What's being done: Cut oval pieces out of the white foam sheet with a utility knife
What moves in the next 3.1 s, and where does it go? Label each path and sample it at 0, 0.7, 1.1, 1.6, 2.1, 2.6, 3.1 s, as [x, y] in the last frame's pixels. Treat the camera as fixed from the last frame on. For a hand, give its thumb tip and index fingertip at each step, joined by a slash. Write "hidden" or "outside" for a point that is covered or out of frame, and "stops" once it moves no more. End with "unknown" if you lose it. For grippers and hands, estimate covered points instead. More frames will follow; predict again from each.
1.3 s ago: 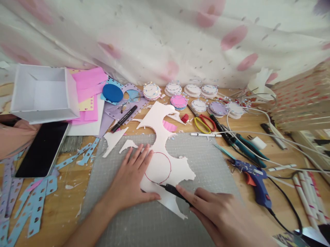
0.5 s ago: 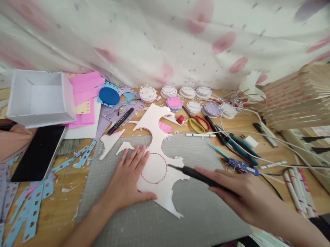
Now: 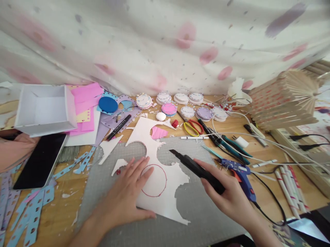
white foam sheet with red circle and cutouts: [154, 169] [153, 168] [154, 166] [151, 164] [150, 166] [148, 170] [147, 174]
black utility knife: [199, 171] [202, 167] [222, 171] [215, 180] [203, 163] [186, 168] [189, 168]
left hand: [153, 214]/[155, 169] [156, 208]/[162, 182] [153, 204]/[162, 185] [147, 201]/[149, 159] [164, 197]/[151, 168] [142, 166]/[137, 162] [155, 175]/[148, 179]
right hand: [203, 178]/[195, 161] [206, 174]/[202, 156] [232, 208]/[214, 163] [218, 188]/[208, 168] [189, 155]/[188, 147] [175, 162]/[173, 150] [174, 162]/[172, 153]

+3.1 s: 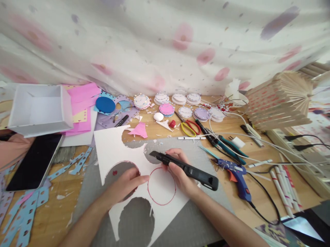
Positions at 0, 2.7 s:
white foam sheet with red circle and cutouts: [143, 175] [129, 167]
black utility knife: [185, 169] [201, 165]
right hand: [170, 163]/[168, 154] [174, 157]/[175, 155]

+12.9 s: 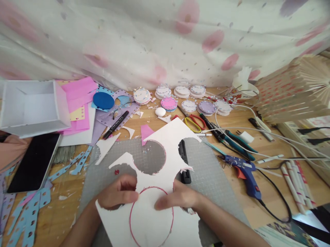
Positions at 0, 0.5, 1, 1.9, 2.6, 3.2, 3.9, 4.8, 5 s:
white foam sheet with red circle and cutouts: [157, 193] [157, 195] [170, 180] [151, 197] [160, 194] [162, 184] [162, 186] [162, 184] [164, 187]
black utility knife: [184, 162] [184, 162] [184, 162] [219, 156] [210, 198] [190, 174] [179, 173] [212, 178] [210, 171]
left hand: [142, 196]/[146, 202] [139, 196]/[139, 203] [129, 185]/[135, 172] [122, 181]/[130, 171] [135, 181]/[141, 161] [152, 182]/[152, 156] [153, 182]/[153, 155] [153, 182]/[152, 155] [149, 182]/[148, 155]

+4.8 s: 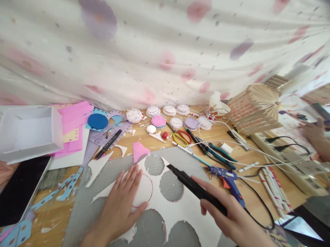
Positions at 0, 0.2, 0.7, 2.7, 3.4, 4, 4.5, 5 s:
white foam sheet with red circle and cutouts: [155, 202] [155, 205] [157, 204] [158, 206] [164, 207] [156, 206] stops
black utility knife: [197, 189] [195, 183] [202, 181] [171, 181] [178, 182] [181, 200] [181, 204] [181, 207]
left hand: [146, 201]/[145, 172] [141, 202]/[140, 173] [149, 222]/[155, 190] [158, 200]/[156, 190] [158, 210]/[159, 190] [137, 211]/[147, 190] stops
right hand: [202, 197]/[193, 177] [198, 190]/[191, 174] [192, 181]/[194, 172] [160, 183]/[154, 181] [165, 185]/[161, 180] [167, 196]/[162, 192] [166, 193]/[164, 195] [165, 201]/[164, 196]

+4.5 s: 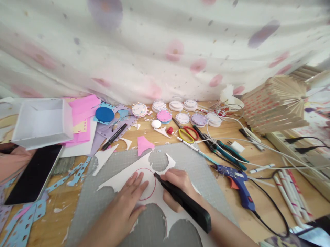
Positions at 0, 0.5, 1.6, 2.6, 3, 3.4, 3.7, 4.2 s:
black utility knife: [183, 200] [183, 202] [186, 181] [191, 172] [183, 174] [182, 176] [183, 176] [187, 167]
left hand: [141, 202]/[149, 183] [141, 202]/[149, 182] [155, 190]/[152, 163] [144, 182]/[147, 162] [144, 185]/[144, 162] stops
right hand: [168, 188]/[166, 189] [167, 194]/[166, 190] [168, 178]/[163, 173] [174, 173]/[169, 168] [168, 175]/[162, 171] [166, 175]/[160, 173] [167, 177]/[161, 174] [169, 170]/[163, 166]

